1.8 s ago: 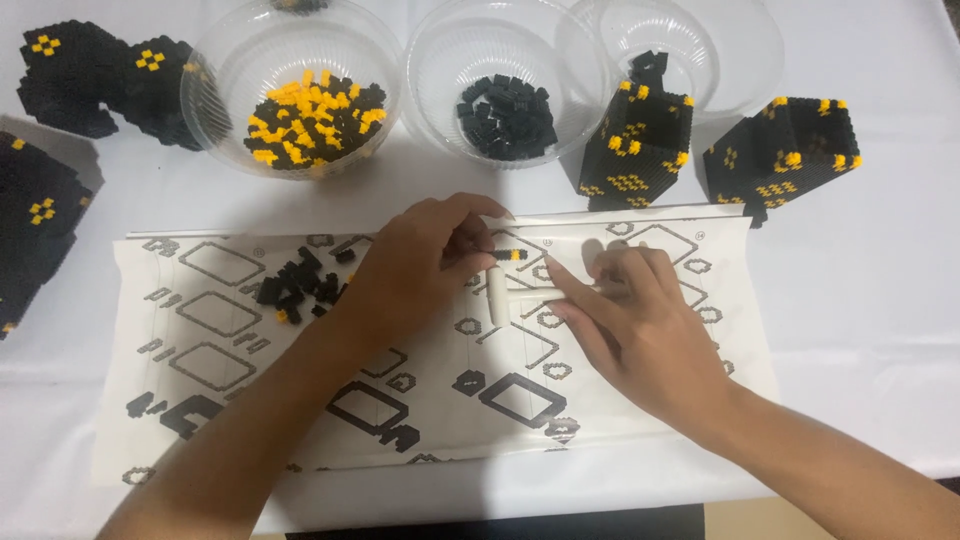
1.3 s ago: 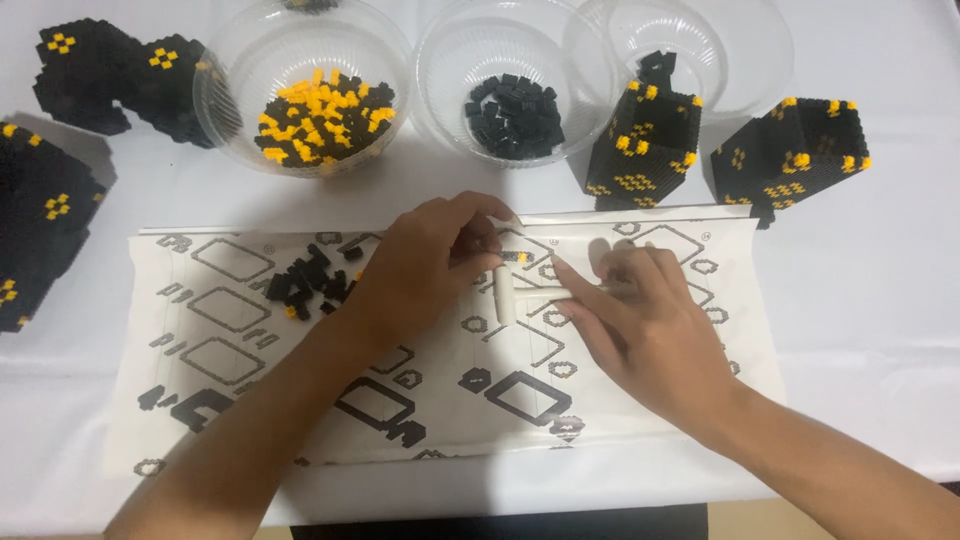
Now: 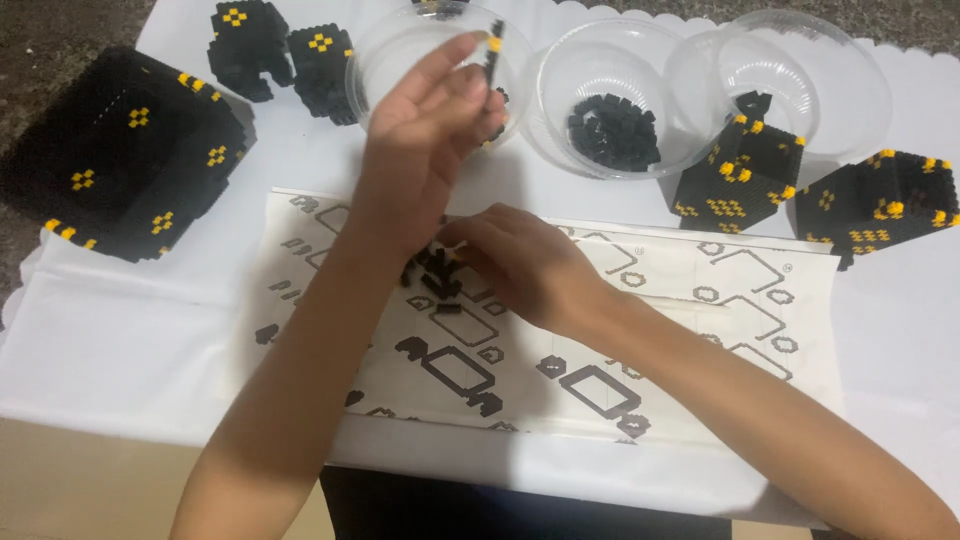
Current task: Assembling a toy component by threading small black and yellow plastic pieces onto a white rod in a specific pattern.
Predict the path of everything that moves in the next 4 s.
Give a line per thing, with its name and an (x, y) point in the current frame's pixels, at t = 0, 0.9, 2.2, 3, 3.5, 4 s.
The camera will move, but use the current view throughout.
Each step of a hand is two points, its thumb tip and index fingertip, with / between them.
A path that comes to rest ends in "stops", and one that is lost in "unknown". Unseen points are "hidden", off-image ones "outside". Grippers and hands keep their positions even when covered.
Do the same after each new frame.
black and yellow brick strip: (494, 54) (594, 144) (625, 234) (625, 241) (627, 244) (627, 253)
left hand: (480, 89)/(479, 42) (566, 168)/(586, 138) (604, 236)/(621, 216) (607, 236)/(625, 228) (609, 246)/(622, 221) (618, 260)/(633, 221)
right hand: (465, 257)/(443, 237) (583, 265)/(572, 245) (628, 291)/(615, 267) (639, 267)/(626, 247) (650, 258)/(638, 238) (657, 253)/(645, 238)

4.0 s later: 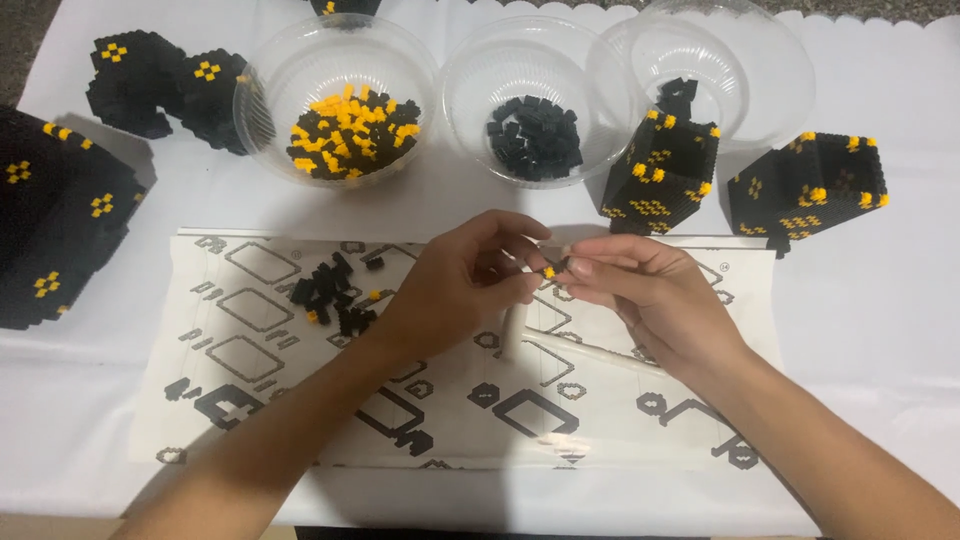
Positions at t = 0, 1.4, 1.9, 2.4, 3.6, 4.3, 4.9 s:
small white plastic mallet: (546, 337) (546, 337) (546, 337) (546, 337) (546, 337) (532, 338) (559, 361)
black and yellow brick strip: (547, 270) (553, 272) (555, 271) (555, 273) (540, 278) (524, 262) (527, 260)
left hand: (533, 281)/(546, 237) (543, 290)/(552, 240) (541, 291)/(552, 237) (541, 292)/(553, 239) (525, 283)/(543, 246) (500, 267)/(514, 236) (507, 277)/(518, 233)
right hand: (581, 266)/(571, 249) (585, 263)/(576, 244) (585, 261)/(577, 241) (587, 262)/(578, 243) (564, 286)/(555, 263) (564, 355)/(600, 318) (589, 365)/(612, 364)

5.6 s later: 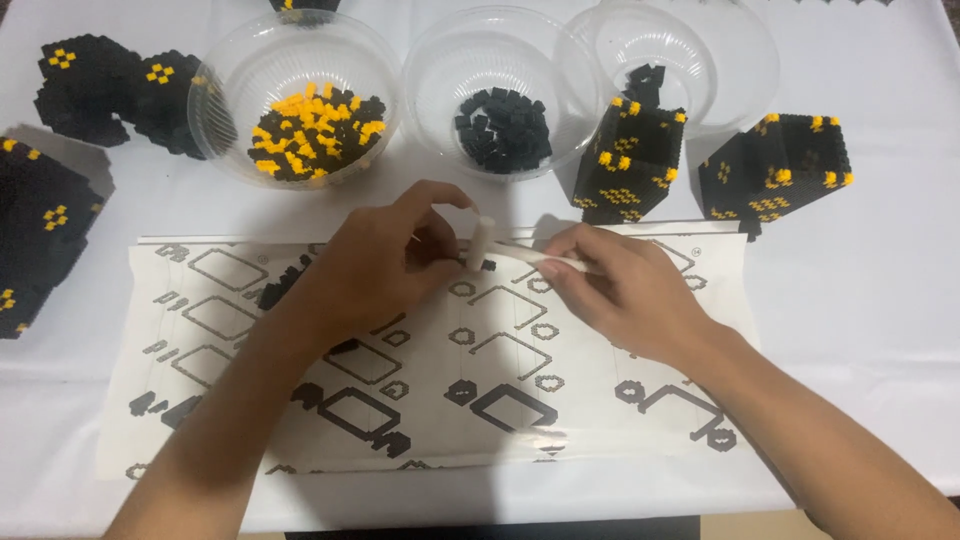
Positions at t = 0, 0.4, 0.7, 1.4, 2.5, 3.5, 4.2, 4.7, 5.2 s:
small white plastic mallet: (513, 251) (511, 261) (514, 254) (512, 250) (506, 249) (523, 234) (515, 238) (511, 248) (513, 252)
right hand: (549, 268)/(547, 266) (548, 271)/(545, 267) (551, 264)/(552, 259) (551, 259)/(552, 254) (548, 259)/(550, 260) (572, 248)/(566, 247) (554, 257)/(554, 259) (546, 265)/(550, 258) (539, 265)/(540, 259)

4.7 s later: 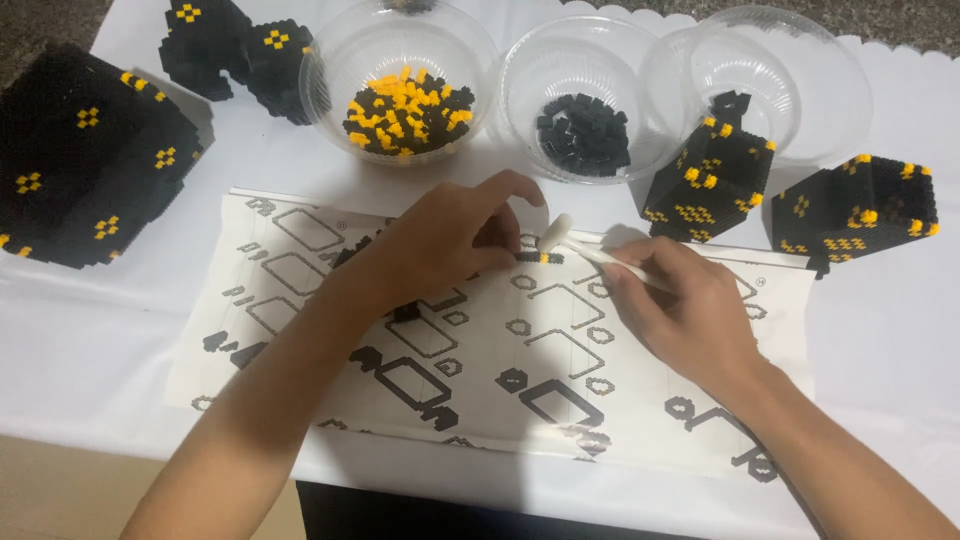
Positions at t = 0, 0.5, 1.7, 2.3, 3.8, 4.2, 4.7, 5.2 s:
small white plastic mallet: (585, 249) (609, 251) (610, 277) stops
black and yellow brick strip: (540, 258) (549, 260) (563, 233) (575, 220) (592, 259) (592, 261) (589, 263) (583, 261)
left hand: (509, 262)/(539, 201) (517, 262)/(543, 207) (524, 238)/(551, 180) (538, 230)/(560, 179) (555, 258)/(584, 212) (562, 266)/(590, 217) (555, 265)/(584, 220) (552, 260)/(578, 218)
right hand: (614, 271)/(616, 265) (609, 269)/(609, 264) (586, 288)/(581, 277) (591, 283)/(590, 270) (609, 273)/(605, 258) (606, 273)/(605, 264) (604, 275)/(600, 264) (595, 281)/(600, 262)

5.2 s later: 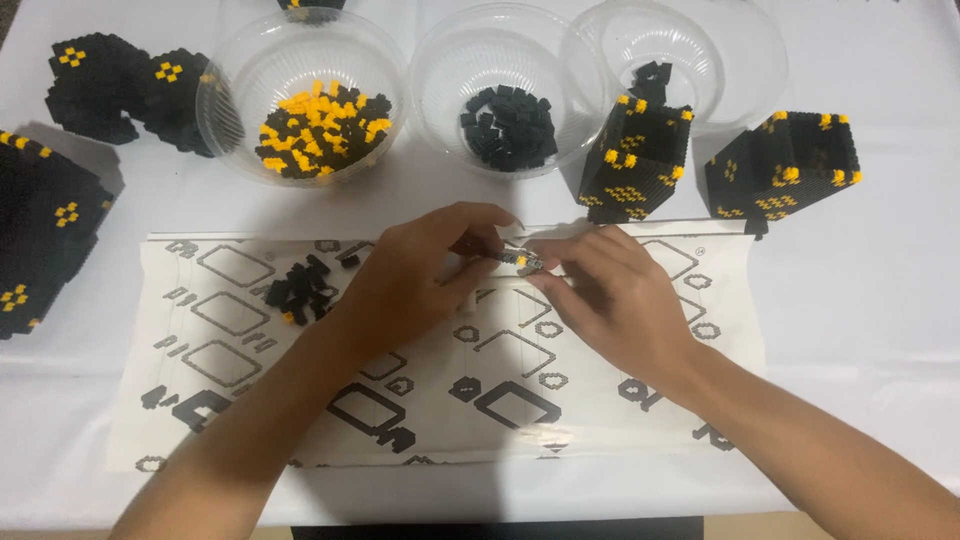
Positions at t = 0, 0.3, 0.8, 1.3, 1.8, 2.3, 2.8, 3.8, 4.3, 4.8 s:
black and yellow brick strip: (518, 260) (516, 254) (525, 263) (534, 272) (537, 269) (519, 259) (522, 239) (518, 217) (519, 229) (519, 229)
left hand: (486, 263)/(504, 217) (494, 265)/(505, 221) (478, 289)/(495, 277) (449, 320)/(467, 285) (531, 277)/(544, 258) (515, 263)/(520, 249) (514, 247)/(532, 227) (510, 224)/(515, 203) (506, 236)/(509, 220) (505, 234)/(511, 220)
right hand: (533, 278)/(535, 258) (527, 286)/(541, 239) (347, 261)/(346, 260) (302, 258)/(295, 259) (278, 262)/(265, 263) (535, 247)/(538, 233) (544, 228)/(539, 217) (550, 232)/(542, 215) (544, 246)/(543, 220) (545, 248)/(547, 224)

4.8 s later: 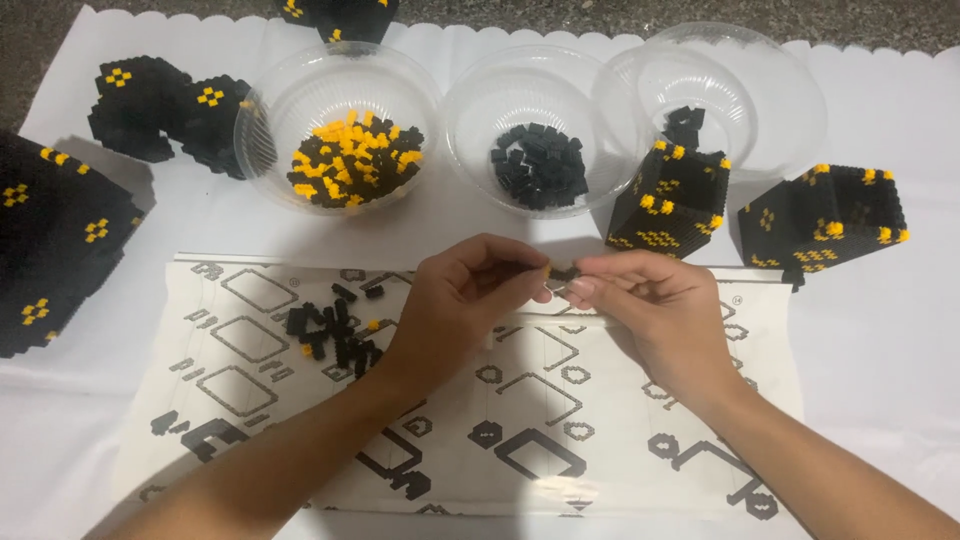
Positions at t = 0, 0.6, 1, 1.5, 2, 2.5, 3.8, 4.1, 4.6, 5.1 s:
small white plastic mallet: (528, 318) (528, 318) (528, 318) (528, 318) (528, 318) (528, 318) (528, 318) (528, 318) (526, 334) (613, 286)
black and yellow brick strip: (550, 273) (550, 273) (550, 275) (551, 274) (549, 272) (550, 273) (550, 277) (528, 256) (539, 275) (553, 294)
left hand: (538, 280)/(544, 264) (531, 278)/(537, 265) (535, 282)/(543, 265) (532, 281)/(542, 265) (536, 280)/(543, 263) (530, 280)/(540, 265) (539, 280)/(550, 258) (517, 259)/(527, 244) (530, 276)/(543, 270) (548, 297)/(553, 287)
right hand: (576, 293)/(578, 269) (573, 295)/(576, 274) (573, 293)/(577, 270) (571, 294)/(575, 271) (576, 290)/(577, 266) (573, 294)/(575, 269) (566, 297)/(570, 268) (533, 348)/(537, 293) (568, 364)/(537, 331) (633, 317)/(632, 296)

